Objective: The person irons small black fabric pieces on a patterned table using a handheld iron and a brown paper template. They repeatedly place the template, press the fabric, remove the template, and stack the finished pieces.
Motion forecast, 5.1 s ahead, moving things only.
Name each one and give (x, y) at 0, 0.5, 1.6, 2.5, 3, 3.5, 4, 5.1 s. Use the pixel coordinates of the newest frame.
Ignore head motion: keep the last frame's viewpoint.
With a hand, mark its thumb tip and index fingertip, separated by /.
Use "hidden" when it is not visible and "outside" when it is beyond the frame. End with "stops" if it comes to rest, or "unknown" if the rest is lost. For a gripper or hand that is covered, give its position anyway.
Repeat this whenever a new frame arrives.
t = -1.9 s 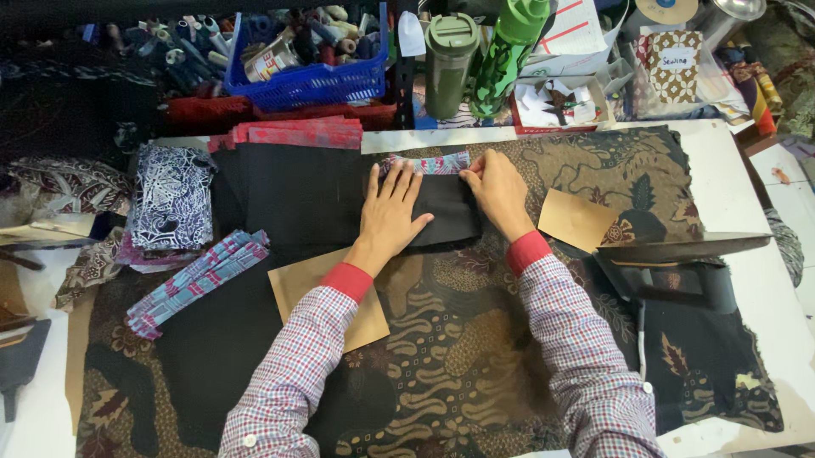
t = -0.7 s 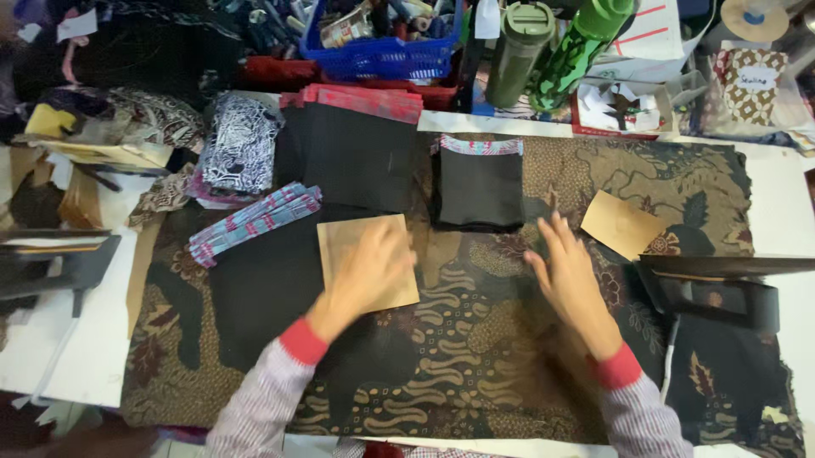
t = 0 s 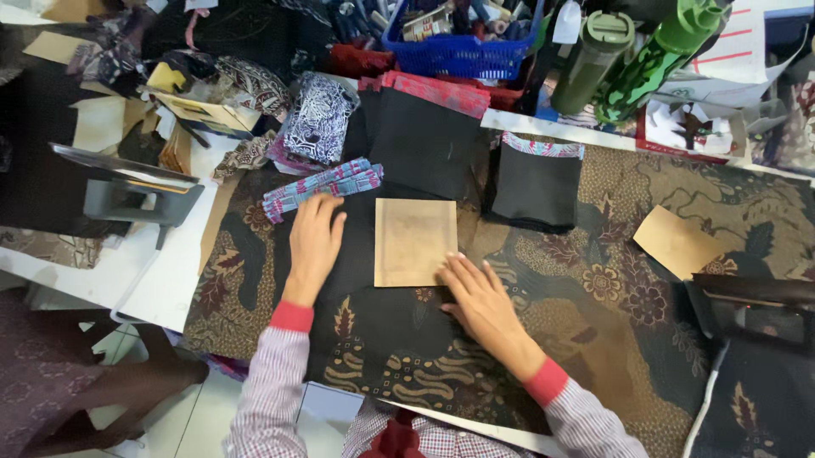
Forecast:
large brown paper template: (415, 242) (451, 290) (766, 352) (528, 335) (520, 336) (521, 337) stops
black fabric piece with blue-pink trim: (337, 242) (343, 243) (510, 252) (522, 327) (513, 330) stops
left hand: (343, 215)/(339, 201) (343, 200)/(338, 186) (500, 294)/(504, 285) (492, 362)/(480, 354) (477, 371)/(481, 300) (477, 374)/(483, 302) (478, 378)/(483, 304) (482, 380)/(487, 307)
right hand: (448, 303)/(445, 268) (516, 328)/(508, 312) (757, 434)/(772, 433) (557, 396)/(552, 365) (558, 383)/(558, 357) (557, 386)/(557, 355) unknown

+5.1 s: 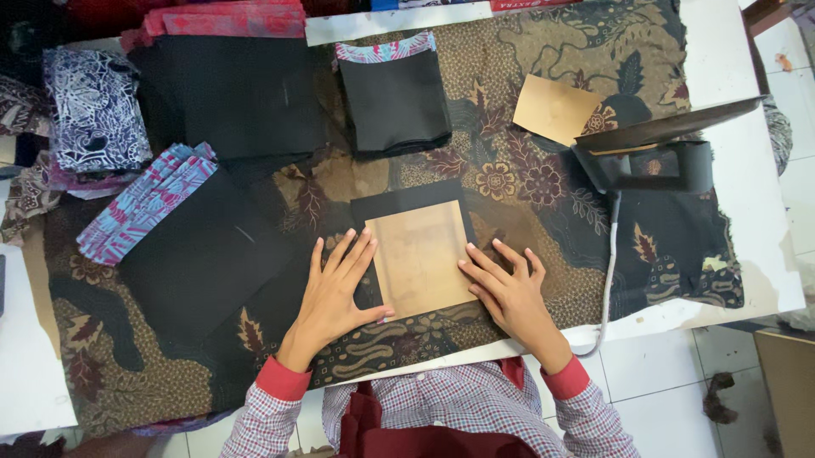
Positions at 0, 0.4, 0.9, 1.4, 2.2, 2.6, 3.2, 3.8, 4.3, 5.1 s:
grey handheld iron: (649, 153) (649, 153) (649, 153) (649, 153) (649, 153) (611, 206) (498, 295) (480, 242) (503, 276) (690, 133)
left hand: (393, 314)/(373, 240) (394, 314)/(373, 238) (422, 301)/(427, 242) (445, 273)/(473, 236) (440, 292)/(479, 256) (440, 292)/(476, 258) (440, 294)/(465, 249) (439, 296)/(447, 237) (438, 296)/(462, 219) (435, 293)/(469, 226)
right hand: (473, 287)/(462, 262) (472, 288)/(462, 262) (473, 289)/(470, 257) (480, 294)/(496, 275) (620, 215)/(689, 203) (620, 209)/(639, 219) (509, 286)/(538, 294) (485, 229)/(515, 229) (500, 264)/(531, 265) (685, 151)/(716, 139)

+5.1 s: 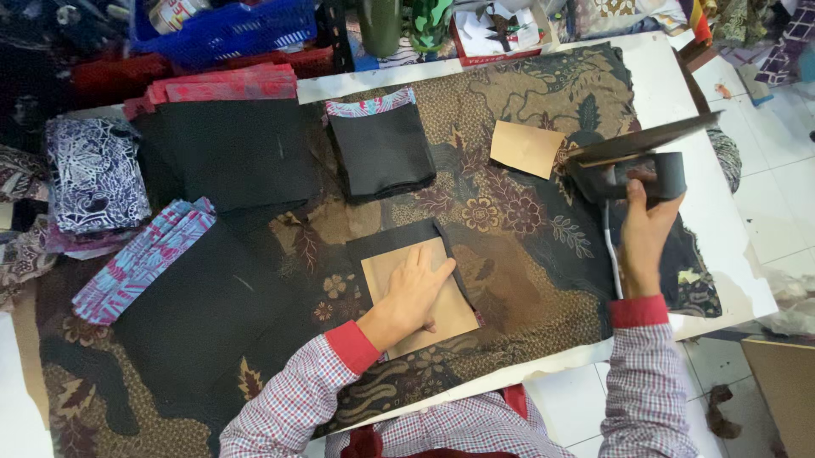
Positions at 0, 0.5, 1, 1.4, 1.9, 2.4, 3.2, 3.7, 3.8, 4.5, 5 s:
small brown paper piece: (526, 149) (533, 131) (521, 128) (471, 274) (435, 233) (513, 167) stops
grey handheld iron: (633, 165) (627, 165) (627, 165) (627, 165) (627, 165) (627, 165) (627, 165) (627, 165) (627, 165) (627, 165) (538, 299)
left hand: (427, 330)/(453, 261) (427, 331)/(452, 261) (429, 331)/(450, 262) (431, 330)/(443, 257) (428, 329)/(432, 265) (405, 326)/(409, 293) (374, 338)/(357, 316) (382, 348)/(373, 312) (386, 348)/(374, 309) (385, 348)/(381, 299) (386, 346)/(382, 299)
right hand: (632, 181)/(655, 169) (524, 155)/(519, 135) (532, 145)/(510, 129) (497, 290)/(464, 268) (458, 244)/(430, 230) (500, 216)/(490, 180) (408, 328)/(382, 291) (406, 330)/(383, 291) (406, 329)/(383, 290) (609, 215)/(663, 199) (548, 297)/(546, 283)

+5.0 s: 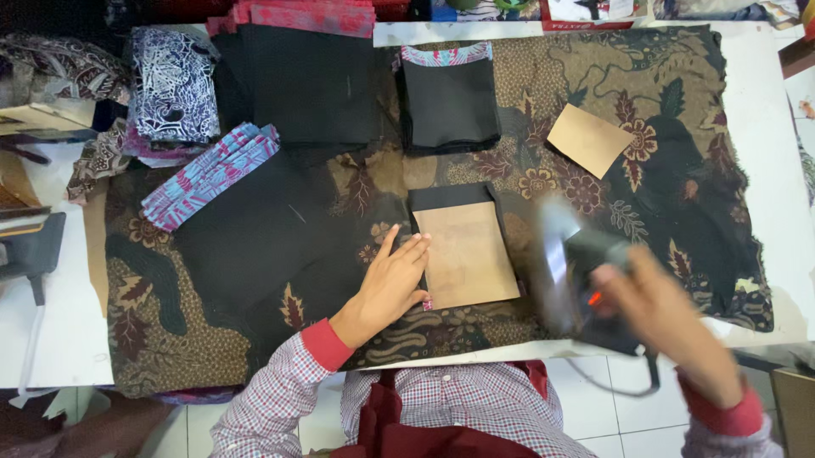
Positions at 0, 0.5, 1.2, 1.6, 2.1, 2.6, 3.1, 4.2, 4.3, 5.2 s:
small brown paper piece: (590, 140) (590, 140) (590, 140) (590, 140) (590, 140) (590, 140) (590, 140) (483, 154) (414, 203) (404, 195)
grey handheld iron: (588, 277) (492, 339) (452, 307) (443, 285) (441, 266) (441, 237) (531, 222) (713, 149) stops
left hand: (423, 299)/(426, 252) (423, 297)/(425, 250) (414, 221)/(420, 225) (424, 211)/(426, 212) (417, 185)/(419, 186) (403, 254)/(408, 243) (445, 285)/(446, 275) (462, 276)/(455, 255) (463, 279)/(458, 265) (473, 267)/(470, 259)
right hand: (603, 274)/(601, 262) (473, 360)/(495, 343) (443, 301)/(469, 296) (433, 279)/(460, 275) (429, 254)/(457, 253) (427, 216)/(455, 214) (552, 218)/(569, 201) (528, 192)/(491, 163) (449, 227)/(420, 220) (420, 209)/(400, 201)

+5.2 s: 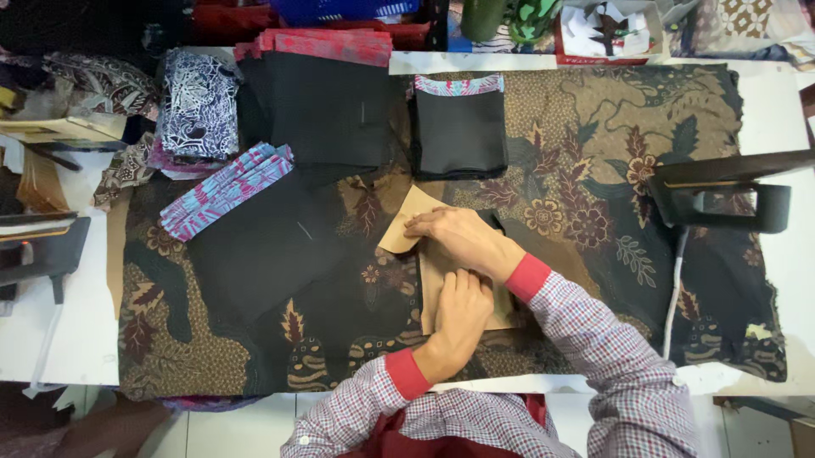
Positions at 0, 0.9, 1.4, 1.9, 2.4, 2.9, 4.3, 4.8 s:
small brown paper piece: (414, 221) (613, 148) stops
grey handheld iron: (722, 193) (722, 193) (722, 193) (722, 193) (722, 193) (722, 193) (570, 260) (562, 263)
left hand: (479, 295)/(477, 288) (494, 265)/(505, 248) (493, 268)/(501, 251) (494, 267)/(502, 247) (492, 270)/(501, 247) (491, 274)/(506, 252) (434, 235)/(444, 217) (437, 230)/(436, 216)
right hand: (428, 237)/(409, 228) (503, 230)/(509, 220) (501, 225)/(500, 217) (510, 234)/(501, 203) (511, 245)/(508, 220) (550, 252)/(555, 228) (523, 248)/(543, 211) (467, 291)/(447, 257)

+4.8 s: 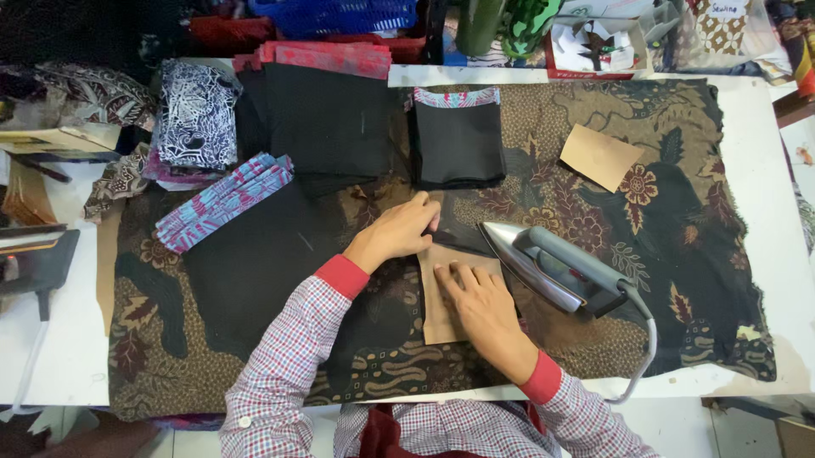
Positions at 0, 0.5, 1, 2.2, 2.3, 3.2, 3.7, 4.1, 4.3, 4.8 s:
grey handheld iron: (555, 267) (555, 267) (555, 267) (555, 267) (555, 267) (555, 267) (555, 267) (555, 267) (542, 265) (500, 234)
left hand: (429, 238)/(428, 224) (426, 221)/(432, 217) (410, 284)/(412, 261) (418, 284)/(416, 268) (417, 282)/(416, 267) (414, 282)/(416, 267) (416, 284)/(413, 275) (414, 283)/(415, 258) (416, 283)/(415, 265) (420, 283)/(417, 269)
right hand: (461, 298)/(441, 265) (460, 293)/(438, 258) (453, 282)/(441, 254) (414, 239)/(428, 234) (416, 239)/(422, 236) (421, 259)/(415, 249) (428, 271)/(415, 256) (437, 289)/(421, 265) (509, 252)/(543, 225) (468, 240)/(502, 220)

